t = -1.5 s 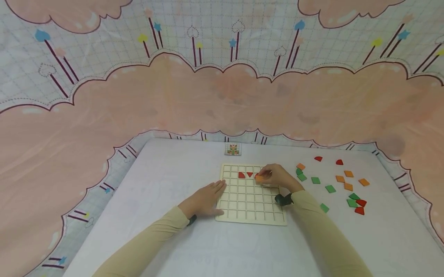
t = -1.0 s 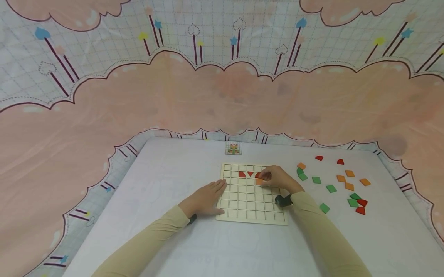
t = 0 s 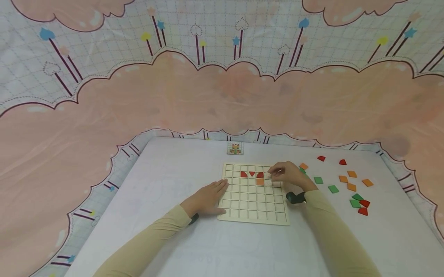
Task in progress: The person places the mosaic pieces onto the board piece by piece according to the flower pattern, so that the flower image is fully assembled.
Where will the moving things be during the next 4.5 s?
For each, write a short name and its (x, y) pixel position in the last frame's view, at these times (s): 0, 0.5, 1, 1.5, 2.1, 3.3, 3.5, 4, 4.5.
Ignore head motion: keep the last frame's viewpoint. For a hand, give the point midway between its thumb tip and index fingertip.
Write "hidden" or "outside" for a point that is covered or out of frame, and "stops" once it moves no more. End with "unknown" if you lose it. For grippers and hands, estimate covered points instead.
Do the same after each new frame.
orange square tile: (304, 166) (304, 166) (303, 166) (304, 167) (307, 167) (296, 167) (288, 169) (263, 176) (253, 181)
right hand: (265, 176) (295, 163) (299, 164) (298, 167) (302, 169) (292, 170) (283, 171) (259, 177) (248, 181)

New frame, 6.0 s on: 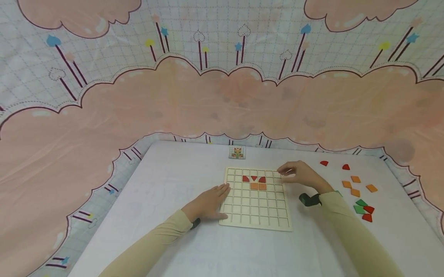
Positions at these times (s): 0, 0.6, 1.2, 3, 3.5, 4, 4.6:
orange square tile: (355, 192) (355, 192) (355, 192) (355, 191) hidden hidden (324, 175)
right hand: (274, 176) (323, 170) (353, 177) (350, 193) unknown

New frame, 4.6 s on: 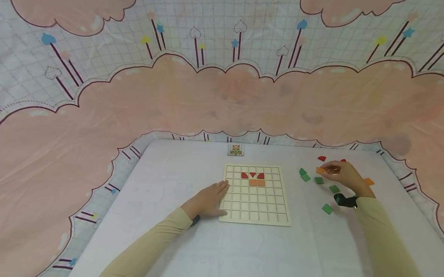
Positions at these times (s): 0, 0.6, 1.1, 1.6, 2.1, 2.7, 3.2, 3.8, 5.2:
orange square tile: (321, 171) (282, 167) (263, 170) (249, 176) (246, 180) stops
right hand: (317, 173) (279, 169) (259, 171) (246, 177) (242, 181) (243, 181) (243, 182) (243, 181) (325, 167)

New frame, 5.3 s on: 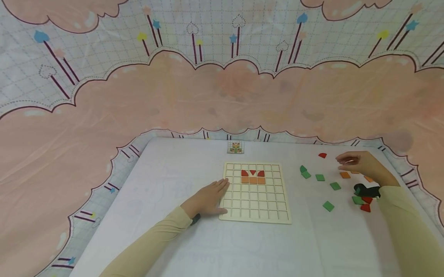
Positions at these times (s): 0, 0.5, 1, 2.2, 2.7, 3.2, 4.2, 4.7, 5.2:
orange square tile: (345, 175) (345, 175) (345, 175) (341, 177) (342, 176) (335, 170) (290, 170) (267, 177) (256, 183)
right hand: (331, 164) (341, 167) (340, 172) (336, 179) (337, 179) (329, 172) (286, 171) (263, 178) (252, 185)

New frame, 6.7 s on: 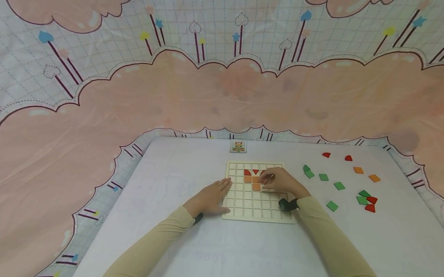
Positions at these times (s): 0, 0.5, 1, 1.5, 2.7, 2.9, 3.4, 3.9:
green quarter-circle tile: (307, 168) (307, 168) (307, 168) (307, 168) (295, 169) stops
right hand: (256, 184) (275, 176) (306, 167) (305, 168) (289, 170) stops

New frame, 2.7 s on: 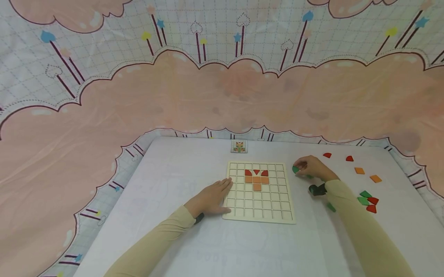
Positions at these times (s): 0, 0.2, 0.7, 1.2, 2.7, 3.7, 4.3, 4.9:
green quarter-circle tile: (296, 169) (296, 169) (295, 169) (295, 170) (275, 169) (249, 186) stops
right hand: (290, 171) (290, 171) (290, 171) (290, 171) (271, 172) (245, 187) (245, 188) (248, 186)

